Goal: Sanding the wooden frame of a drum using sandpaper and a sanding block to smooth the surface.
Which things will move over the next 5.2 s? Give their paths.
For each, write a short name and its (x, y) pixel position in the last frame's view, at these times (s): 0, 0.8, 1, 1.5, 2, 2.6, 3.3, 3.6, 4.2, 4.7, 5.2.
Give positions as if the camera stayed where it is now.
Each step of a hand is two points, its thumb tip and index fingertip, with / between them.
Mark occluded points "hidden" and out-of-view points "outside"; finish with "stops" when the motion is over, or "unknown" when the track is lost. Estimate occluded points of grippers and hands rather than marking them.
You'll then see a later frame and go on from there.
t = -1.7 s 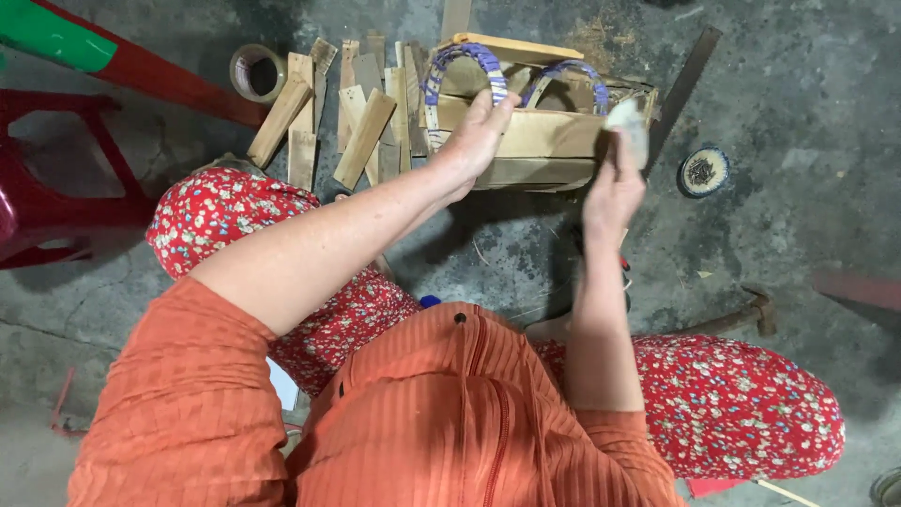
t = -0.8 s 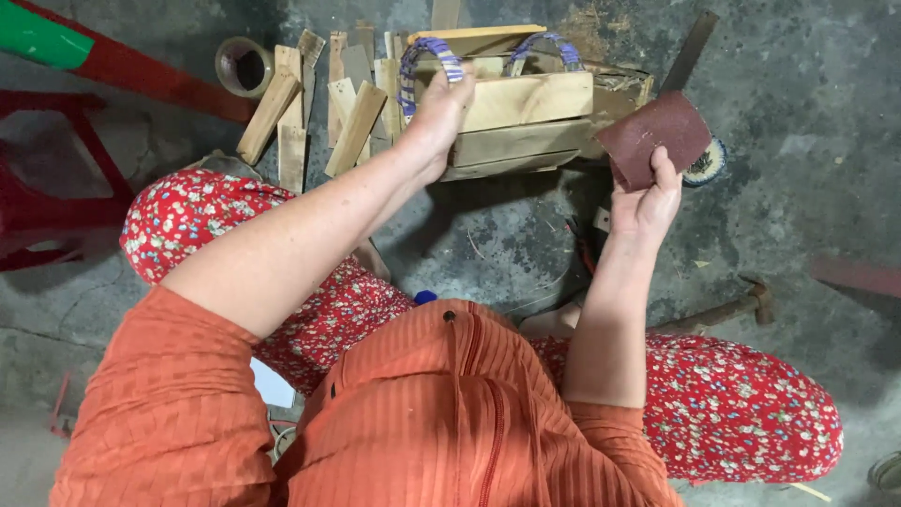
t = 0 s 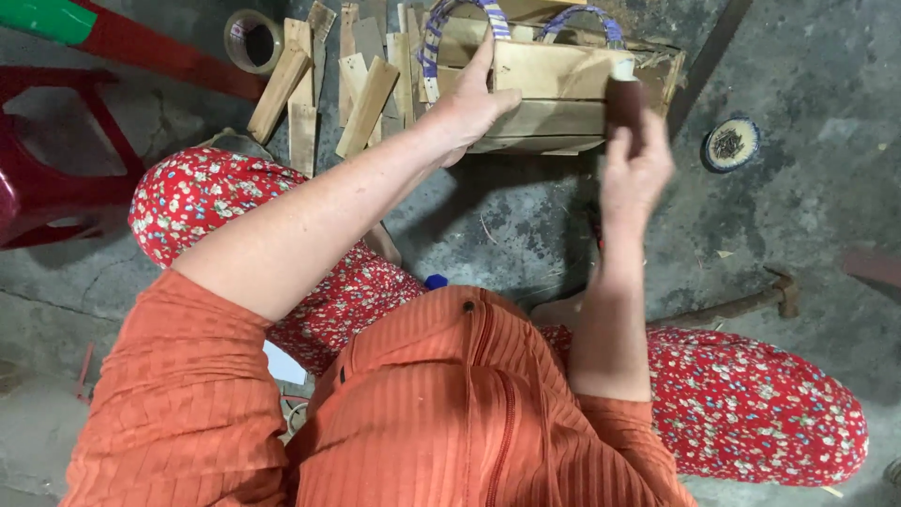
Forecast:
wooden slat drum frame with purple-wrapped hoops: (524, 73) (531, 73) (525, 74) (529, 72) (515, 70) (504, 64) (515, 96) (513, 97) (494, 91) (538, 88) (521, 93)
red-brown sandpaper with white backing: (625, 101) (652, 108) (639, 132) (591, 98) (561, 97) (569, 75) (579, 84) (575, 108) (582, 98) (692, 96) (644, 102)
left hand: (514, 102)/(486, 26) (512, 123)/(500, 29) (504, 122)/(494, 29) (517, 133)/(488, 47) (484, 146)/(458, 62) (470, 121)/(456, 121) (507, 93)/(488, 86) (515, 99)/(488, 91) (521, 107)/(512, 98) (516, 67)/(522, 69) (515, 67)/(513, 68)
right hand: (625, 131)/(626, 109) (626, 148)/(634, 106) (623, 150)/(629, 136) (558, 142)/(565, 91) (537, 147)/(547, 91) (530, 128)/(567, 96) (562, 118)/(574, 104) (534, 120)/(538, 84) (558, 122)/(548, 88) (679, 113)/(699, 79) (610, 118)/(617, 81)

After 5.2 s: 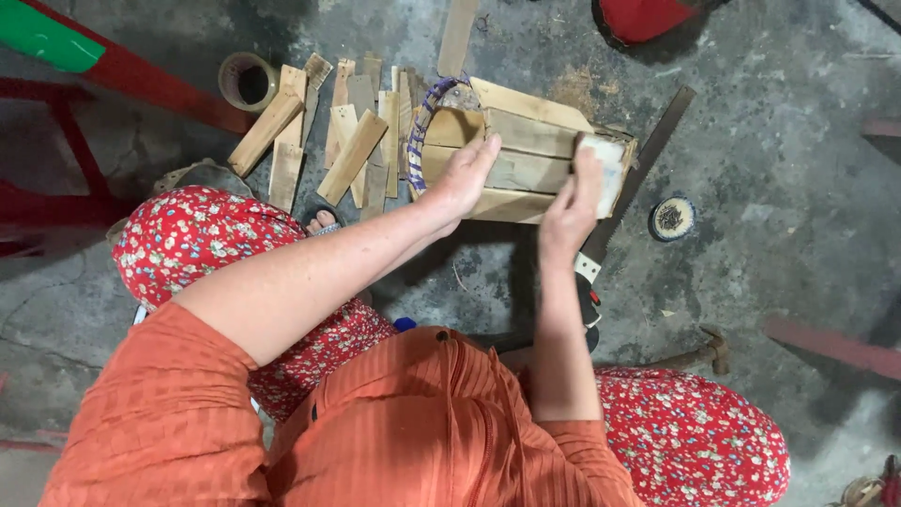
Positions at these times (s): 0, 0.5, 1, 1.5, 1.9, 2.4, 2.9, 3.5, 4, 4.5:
wooden slat drum frame with purple-wrapped hoops: (501, 152) (511, 147) (510, 142) (515, 127) (516, 123) (506, 133) (497, 131) (502, 137) (510, 154) (508, 152)
red-brown sandpaper with white backing: (600, 172) (628, 169) (597, 171) (577, 149) (626, 161) (597, 172) (625, 181) (584, 169) (532, 157) (620, 175)
left hand: (499, 129)/(495, 132) (480, 111)/(475, 127) (482, 101)/(474, 115) (522, 173)/(493, 127) (515, 157)/(518, 143) (491, 131)/(495, 132) (484, 118)/(486, 121) (477, 127)/(481, 122) (507, 191)/(510, 169) (509, 184)/(512, 164)
right hand: (572, 182)/(578, 152) (612, 182)/(624, 152) (574, 180)/(577, 153) (555, 169)/(563, 136) (620, 181)/(631, 161) (571, 183)/(573, 149) (619, 196)/(628, 171) (574, 187)/(571, 160) (511, 184)/(502, 156) (610, 179)/(610, 155)

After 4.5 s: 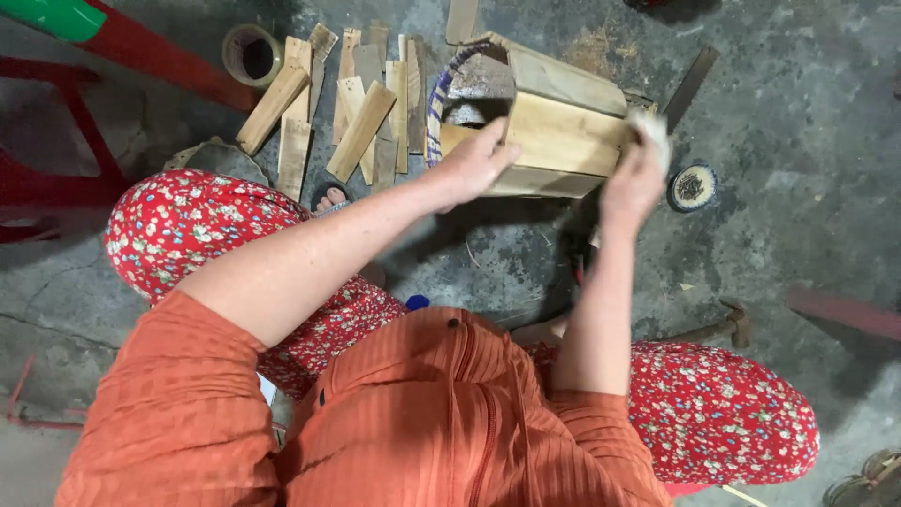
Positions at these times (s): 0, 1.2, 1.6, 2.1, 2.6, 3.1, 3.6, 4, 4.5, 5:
wooden slat drum frame with purple-wrapped hoops: (527, 118) (515, 115) (506, 116) (504, 113) (503, 117) (512, 121) (518, 129) (519, 110) (522, 126) (520, 125)
red-brown sandpaper with white backing: (648, 141) (650, 144) (506, 146) (643, 144) (619, 159) (596, 152) (606, 146) (613, 154) (647, 148) (654, 147)
left hand: (528, 153)/(531, 131) (482, 74)/(471, 73) (478, 80)/(469, 73) (479, 73)/(475, 67) (468, 69)/(477, 66) (495, 104)/(458, 71) (504, 146)/(469, 75) (504, 143)/(500, 124) (495, 88)/(512, 97) (483, 81)/(473, 83)
right hand: (637, 146)/(638, 119) (649, 150)/(662, 128) (492, 174)/(474, 144) (628, 157)/(640, 130) (601, 157)/(604, 127) (581, 155)/(584, 122) (600, 158)/(609, 134) (617, 160)/(635, 141) (630, 152)/(650, 125) (646, 161)/(658, 139)

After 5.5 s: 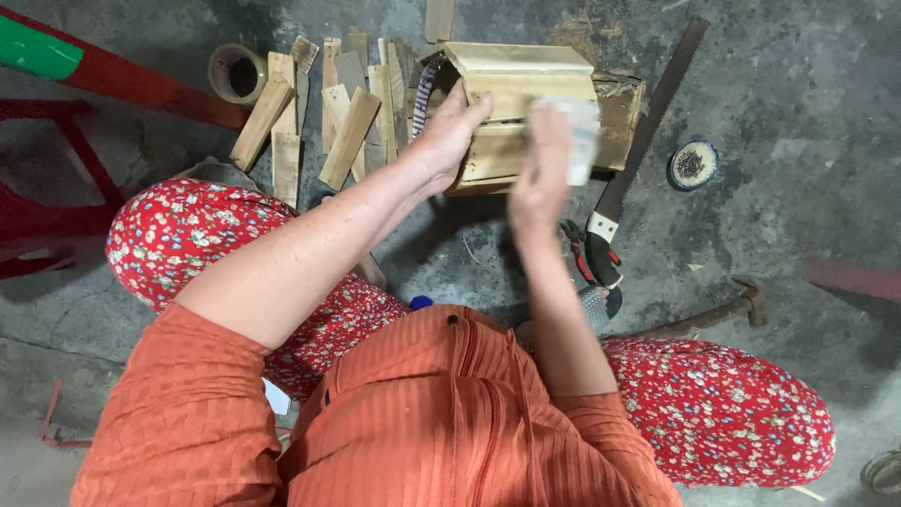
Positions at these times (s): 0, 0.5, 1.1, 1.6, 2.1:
wooden slat drum frame with purple-wrapped hoops: (507, 115) (505, 112) (502, 104) (502, 99) (504, 95)
red-brown sandpaper with white backing: (566, 138) (627, 138) (585, 125) (629, 137) (547, 200)
left hand: (495, 98)/(486, 71) (479, 90)/(455, 70) (467, 69)/(438, 69) (470, 63)/(439, 60) (441, 50)/(453, 52)
right hand: (537, 151)/(535, 110) (627, 140)/(636, 121) (566, 144)/(554, 108) (650, 143)/(656, 131) (555, 186)/(565, 176)

